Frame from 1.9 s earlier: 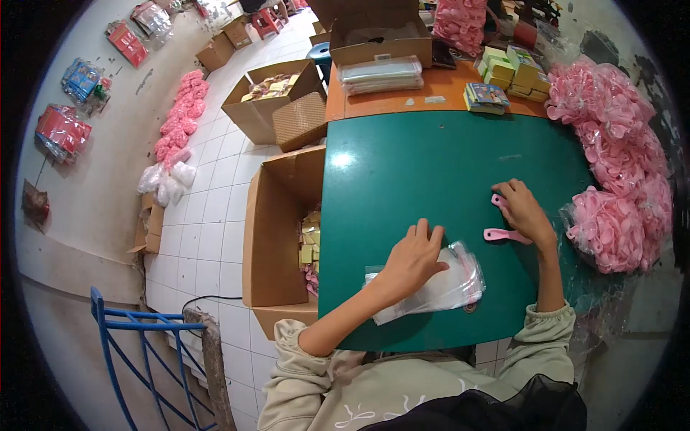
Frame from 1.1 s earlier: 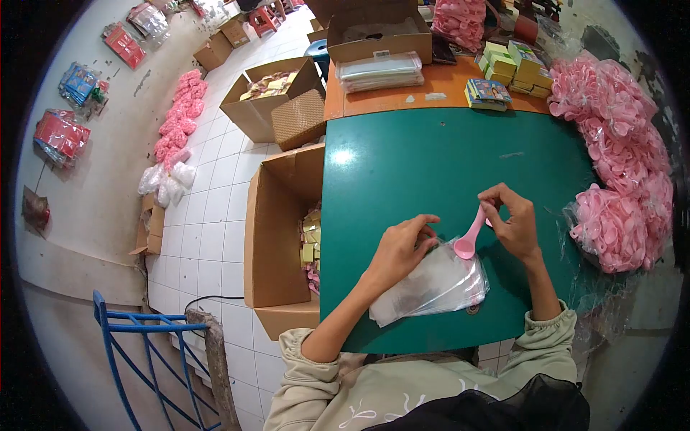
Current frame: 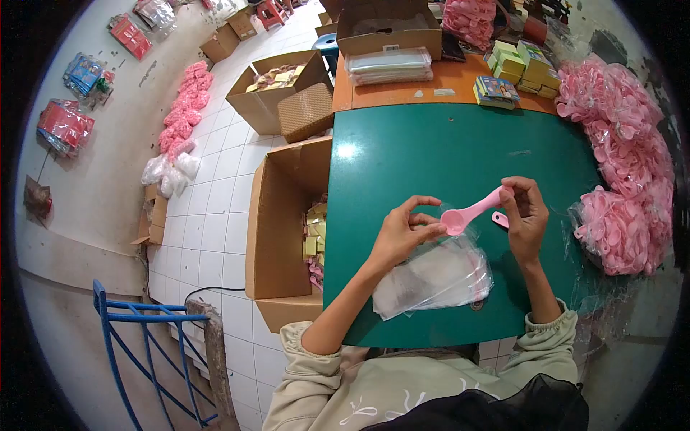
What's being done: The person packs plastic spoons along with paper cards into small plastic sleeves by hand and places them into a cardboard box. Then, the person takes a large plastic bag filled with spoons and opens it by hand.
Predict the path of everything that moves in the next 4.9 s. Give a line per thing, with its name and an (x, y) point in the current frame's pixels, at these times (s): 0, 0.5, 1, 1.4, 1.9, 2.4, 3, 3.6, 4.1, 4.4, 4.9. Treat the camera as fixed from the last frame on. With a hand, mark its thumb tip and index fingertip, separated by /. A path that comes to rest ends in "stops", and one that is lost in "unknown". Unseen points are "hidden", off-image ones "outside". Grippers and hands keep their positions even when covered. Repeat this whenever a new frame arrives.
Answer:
pink plastic spoon: (472, 211) (472, 217) (412, 249) (414, 242) (414, 243) (422, 240) (431, 207) (444, 201) (451, 195) (449, 189) (457, 190)
clear plastic sleeve: (443, 237) (455, 227) (430, 226) (431, 209) (433, 213) (442, 227) (444, 194) (445, 191) (440, 182) stops
printed paper card with yellow back: hidden hidden hidden (495, 89) (478, 153) (472, 212) (445, 187) (442, 184) (439, 164) stops
left hand: (443, 227)/(437, 205) (444, 225)/(453, 235) (421, 207)/(436, 209) (416, 198)/(433, 202) (421, 203)/(437, 208) (451, 205)/(454, 201) (413, 189)/(415, 172) (416, 193)/(414, 168) (421, 203)/(408, 178) (428, 217)/(416, 181) (426, 212)/(422, 188)
right hand: (502, 191)/(504, 181) (499, 192)/(507, 183) (455, 255)/(433, 228) (512, 82)/(517, 85) (499, 148)/(494, 129) (480, 212)/(486, 196) (470, 189)/(483, 190) (469, 189)/(475, 192) (445, 208)/(439, 196) (443, 224)/(443, 217) (460, 188)/(457, 168)

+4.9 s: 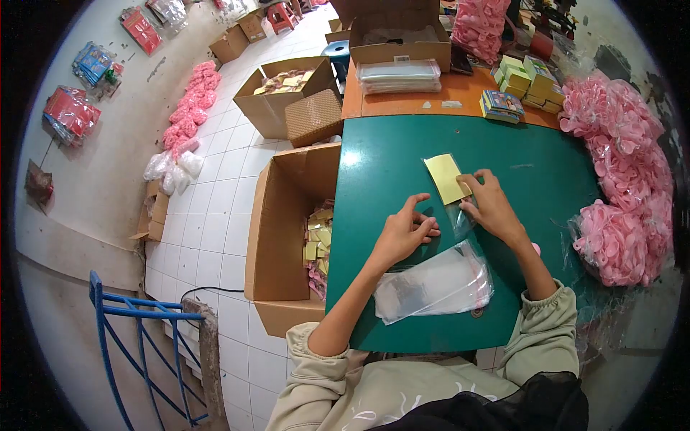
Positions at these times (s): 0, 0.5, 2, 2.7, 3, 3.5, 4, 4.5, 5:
pink plastic spoon: (461, 199) (440, 195) (440, 208) (437, 209) (432, 210) (424, 212) (416, 213) (422, 213) (425, 211)
clear plastic sleeve: (450, 193) (442, 188) (444, 193) (443, 194) (440, 196) (437, 202) (419, 203) (423, 198) (426, 196)
printed paper card with yellow back: (446, 178) (441, 171) (443, 180) (443, 181) (441, 186) (438, 193) (419, 185) (423, 186) (426, 184)
left hand: (431, 220)/(428, 197) (439, 218)/(426, 195) (428, 212)/(423, 196) (418, 206)/(421, 200) (428, 215)/(415, 186) (425, 228)/(419, 197) (410, 214)/(402, 185) (414, 224)/(401, 179) (418, 216)/(406, 179)
right hand: (465, 198)/(463, 178) (454, 189)/(453, 167) (445, 239)/(446, 227) (438, 242)/(439, 232) (430, 245)/(432, 236) (429, 253)/(430, 246) (435, 249)/(436, 239) (421, 251)/(422, 237) (426, 254)/(426, 246)

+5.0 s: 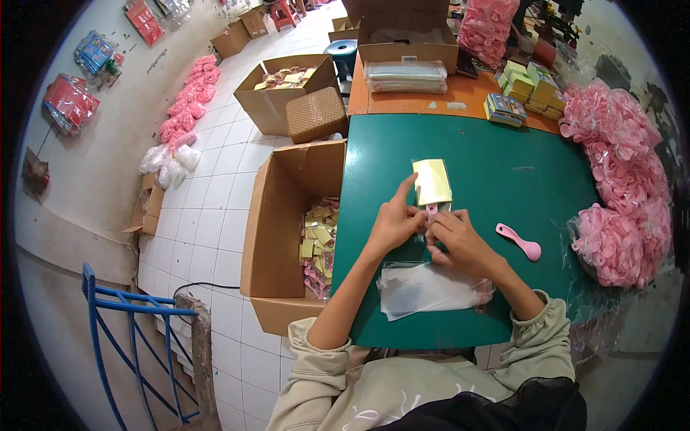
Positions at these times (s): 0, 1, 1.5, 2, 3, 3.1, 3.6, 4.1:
pink plastic spoon: (432, 207) (439, 194) (432, 198) (434, 200) (312, 201) hidden hidden hidden
pink plastic spoon: (519, 241) (519, 241) (519, 241) (519, 241) (508, 223) (504, 203) (492, 226) (488, 217)
clear plastic sleeve: (433, 193) (438, 182) (434, 179) (434, 181) (315, 202) hidden hidden hidden
clear plastic sleeve: hidden hidden hidden hidden (443, 279) (443, 279) (443, 265) (443, 253)
left hand: (425, 213)/(414, 176) (430, 206)/(432, 199) (425, 199)/(419, 195) (426, 197)/(416, 194) (376, 190)/(365, 183) (448, 240)/(440, 229) (453, 245)/(448, 241) (450, 238)/(449, 220)
right hand: (432, 250)/(433, 241) (451, 205)/(459, 192) (453, 198)/(453, 196) (454, 191)/(458, 190) (510, 227)/(506, 206) (507, 212)/(503, 190) (506, 206)/(501, 194) (514, 200)/(512, 187)

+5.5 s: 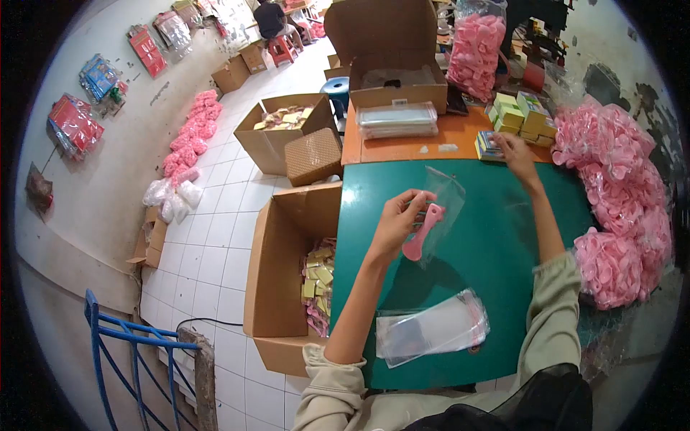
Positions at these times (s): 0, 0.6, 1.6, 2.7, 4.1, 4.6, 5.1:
pink plastic spoon: (423, 232) (412, 237) (433, 258) hidden (438, 262) (446, 255) (445, 254)
clear plastic sleeve: (437, 213) (429, 219) (446, 245) (443, 224) (432, 247) (435, 246) (432, 235)
printed paper card with yellow back: (491, 142) (483, 159) (459, 231) (439, 209) (431, 231) stops
left hand: (425, 194)/(433, 198) (427, 200)/(437, 206) (453, 222)/(453, 217) (421, 228)/(416, 217) (423, 262)/(433, 250) (423, 258)/(433, 251) (425, 262)/(419, 259)
right hand: (497, 134)/(490, 141) (504, 156)/(504, 151) (478, 231)/(477, 223) (453, 237)/(451, 219) (630, 220)/(634, 210) (451, 263)/(454, 253) (453, 254)/(453, 254)

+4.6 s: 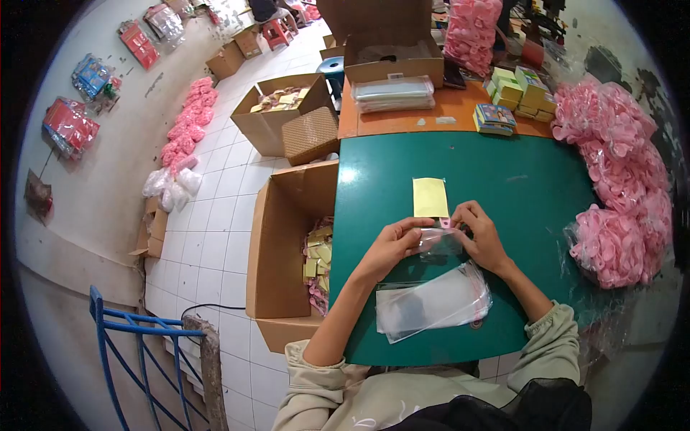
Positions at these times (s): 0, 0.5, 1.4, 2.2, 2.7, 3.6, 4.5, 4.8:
large plastic bag of pink spoons: (611, 111) (611, 111) (611, 111) (611, 111) (623, 113) (383, 136) (382, 151) (381, 157)
left hand: (422, 228)/(432, 222) (424, 233)/(418, 230) (418, 238)/(414, 212) (393, 207)/(375, 183) (392, 206)/(374, 183) (377, 158)/(314, 99) (425, 156)/(420, 129) (422, 161)/(427, 139)
right hand: (451, 234)/(453, 223) (453, 225)/(452, 225) (450, 225)/(445, 210) (553, 142)/(550, 123) (643, 121)/(651, 115) (472, 72)/(496, 67) (459, 149)/(462, 130) (453, 155)/(456, 134)

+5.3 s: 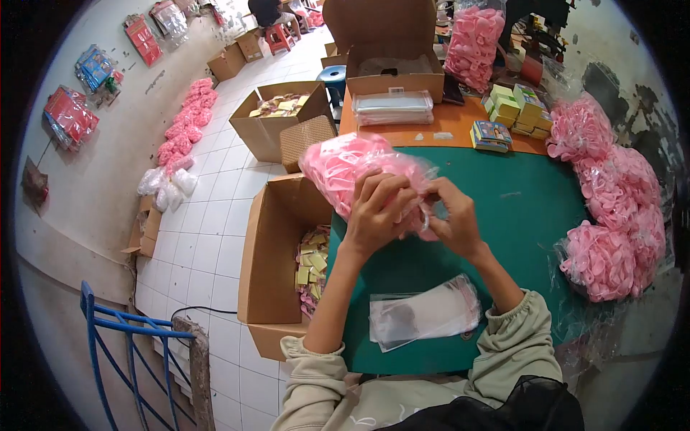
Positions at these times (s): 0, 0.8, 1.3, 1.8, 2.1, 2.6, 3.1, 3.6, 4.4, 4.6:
left hand: (410, 207)/(412, 194) (402, 230)/(400, 222) (404, 228)/(401, 225) (403, 228)/(398, 227) (403, 228)/(398, 225) (405, 228)/(400, 224) (403, 227)/(399, 218) (412, 234)/(409, 219) (410, 232)/(409, 221) (410, 232)/(405, 228)
right hand: (422, 206)/(425, 194) (417, 228)/(418, 217) (418, 228)/(419, 220) (416, 230)/(416, 219) (415, 232)/(417, 222) (422, 232)/(423, 216) (420, 230)/(422, 218) (422, 229)/(420, 223) (422, 227)/(422, 220) (422, 233)/(422, 225)

